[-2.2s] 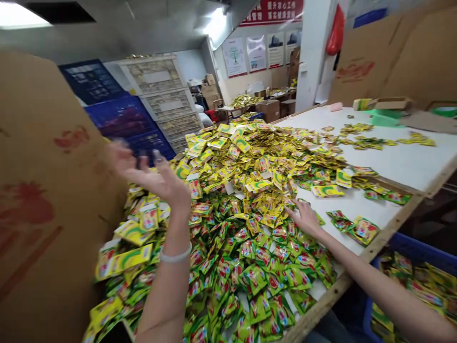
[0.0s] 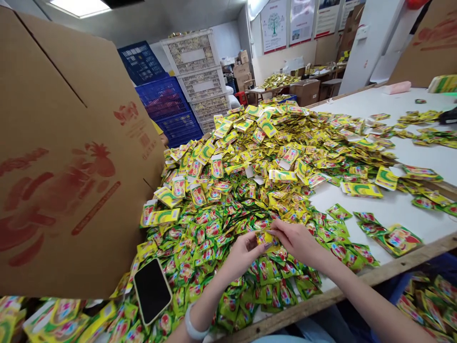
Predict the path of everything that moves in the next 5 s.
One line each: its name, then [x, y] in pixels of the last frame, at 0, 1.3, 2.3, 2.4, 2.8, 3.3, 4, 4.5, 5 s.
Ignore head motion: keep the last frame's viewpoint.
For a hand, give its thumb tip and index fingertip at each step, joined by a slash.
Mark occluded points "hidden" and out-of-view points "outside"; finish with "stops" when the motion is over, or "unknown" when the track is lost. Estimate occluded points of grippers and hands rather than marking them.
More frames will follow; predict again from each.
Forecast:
small yellow candy box: hidden hidden [272, 252] [274, 254] [404, 175] [422, 184] stops
green candy sachet: [261, 239] [284, 229] hidden hidden hidden hidden hidden hidden hidden
yellow candy sachet: [268, 235] [292, 218] hidden hidden hidden hidden hidden hidden hidden
green candy sachet: hidden hidden hidden hidden hidden [246, 205] [255, 210] [253, 219] [255, 218]
yellow candy sachet: hidden hidden hidden hidden hidden [276, 200] [269, 213] [262, 216] [262, 217]
right hand: [273, 230]/[273, 236] [283, 224]/[284, 220] [278, 262]/[276, 270] [291, 254]/[288, 259] [322, 188]/[324, 186] [275, 197]/[276, 201] [275, 211]/[276, 211] [263, 215]/[267, 215] [263, 218]/[269, 217]

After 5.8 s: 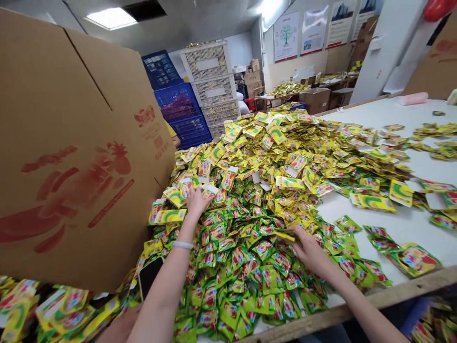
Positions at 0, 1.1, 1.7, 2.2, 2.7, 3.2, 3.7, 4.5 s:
small yellow candy box: [204, 194] [270, 234] [276, 239] [367, 206] [373, 189] stops
small yellow candy box: [220, 196] [220, 196] [220, 196] [220, 196] [220, 196] [220, 196] [220, 196] [209, 200]
green candy sachet: [284, 237] [285, 215] hidden hidden hidden hidden hidden hidden
yellow candy sachet: [286, 233] [285, 210] hidden hidden hidden hidden hidden hidden
green candy sachet: hidden hidden hidden hidden [249, 216] [261, 216] [260, 222] [292, 222]
yellow candy sachet: hidden hidden hidden hidden [294, 216] [274, 218] [270, 223] [292, 214]
left hand: [213, 194]/[204, 187] [285, 247]/[283, 229] [288, 265]/[276, 217] [272, 235]/[276, 217] [251, 218]/[253, 212] [261, 214]/[263, 216] [266, 221]/[265, 220] [225, 207]/[220, 199]
right hand: [292, 238]/[286, 232] [287, 219]/[283, 216] [283, 242]/[285, 248] [352, 211]/[361, 207] [293, 214]/[291, 217] [279, 217]/[286, 227] [271, 218]/[274, 216] [284, 221]/[288, 222]

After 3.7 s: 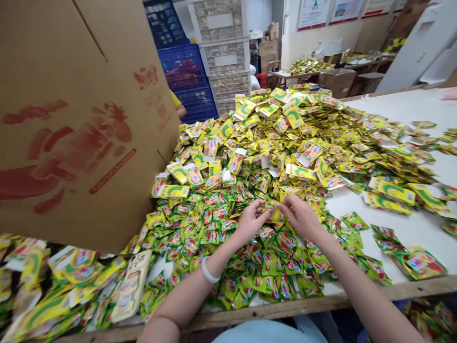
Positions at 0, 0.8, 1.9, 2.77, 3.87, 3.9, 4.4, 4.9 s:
small yellow candy box: [216, 180] [215, 181] [292, 248] hidden outside stops
small yellow candy box: [236, 162] [236, 162] [236, 162] [236, 162] [236, 162] [236, 162] [236, 162] [257, 177]
green candy sachet: [266, 209] [301, 213] hidden hidden hidden hidden hidden hidden
yellow candy sachet: [275, 211] [301, 205] hidden hidden hidden hidden hidden hidden
green candy sachet: hidden hidden hidden hidden [273, 202] [273, 202] [291, 221] [313, 210]
yellow candy sachet: hidden hidden hidden hidden [281, 205] [281, 205] [293, 213] [318, 203]
left hand: [273, 209]/[269, 207] [228, 190]/[223, 181] [294, 277]/[286, 224] [296, 234]/[298, 206] [273, 200]/[276, 193] [272, 200]/[275, 193] [262, 180]/[264, 174] [257, 189]/[252, 178]
right hand: [277, 207]/[279, 205] [293, 211]/[295, 213] [303, 253]/[301, 257] unknown

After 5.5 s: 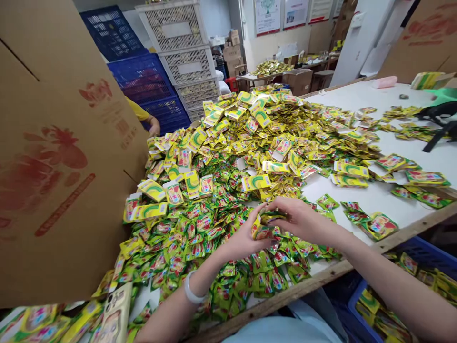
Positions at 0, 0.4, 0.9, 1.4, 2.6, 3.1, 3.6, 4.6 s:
small yellow candy box: [261, 226] [268, 235] [342, 176] [344, 168] stops
small yellow candy box: [206, 185] [206, 185] [206, 185] [206, 185] [202, 183] [252, 218] [259, 230] [362, 165]
green candy sachet: hidden hidden hidden [241, 204] [278, 209] [260, 203] [267, 222] hidden
yellow candy sachet: hidden hidden hidden [281, 198] [280, 202] [260, 199] [266, 219] hidden
left hand: [277, 245]/[270, 205] [279, 259]/[270, 212] [265, 218]/[263, 204] [242, 203]/[247, 207] [212, 187]/[204, 182] [265, 237]/[258, 222] [272, 251]/[271, 220] [248, 204]/[250, 204]
right hand: [276, 221]/[268, 219] [280, 236]/[282, 247] [342, 181]/[345, 179] [276, 200]/[279, 200] [277, 208]/[282, 211] [266, 206]/[264, 200] [268, 222]/[268, 223] [287, 206]/[291, 206]

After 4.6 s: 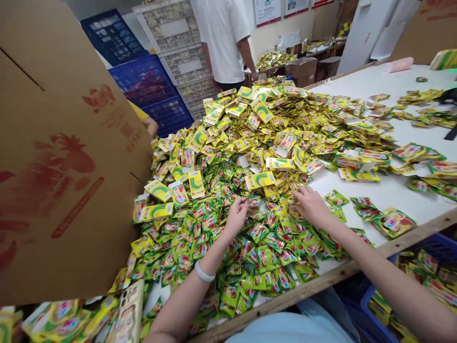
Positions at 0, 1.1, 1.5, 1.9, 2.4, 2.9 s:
small yellow candy box: [196, 184] [196, 184] [197, 179] [259, 218] [264, 227] [278, 240]
green candy sachet: [251, 203] [282, 212] [285, 210] [271, 194] [274, 218] hidden
yellow candy sachet: [293, 198] [282, 208] [285, 206] [271, 189] [275, 214] hidden
left hand: [251, 202]/[253, 202] [196, 180]/[193, 170] [201, 184]/[204, 173] [274, 237]/[267, 230] [281, 254]/[270, 247] [292, 270]/[293, 253]
right hand: [292, 203]/[296, 202] [281, 215]/[281, 216] [283, 214]/[282, 211] [272, 200]/[271, 196] [278, 219]/[269, 217] [288, 246]/[289, 257]

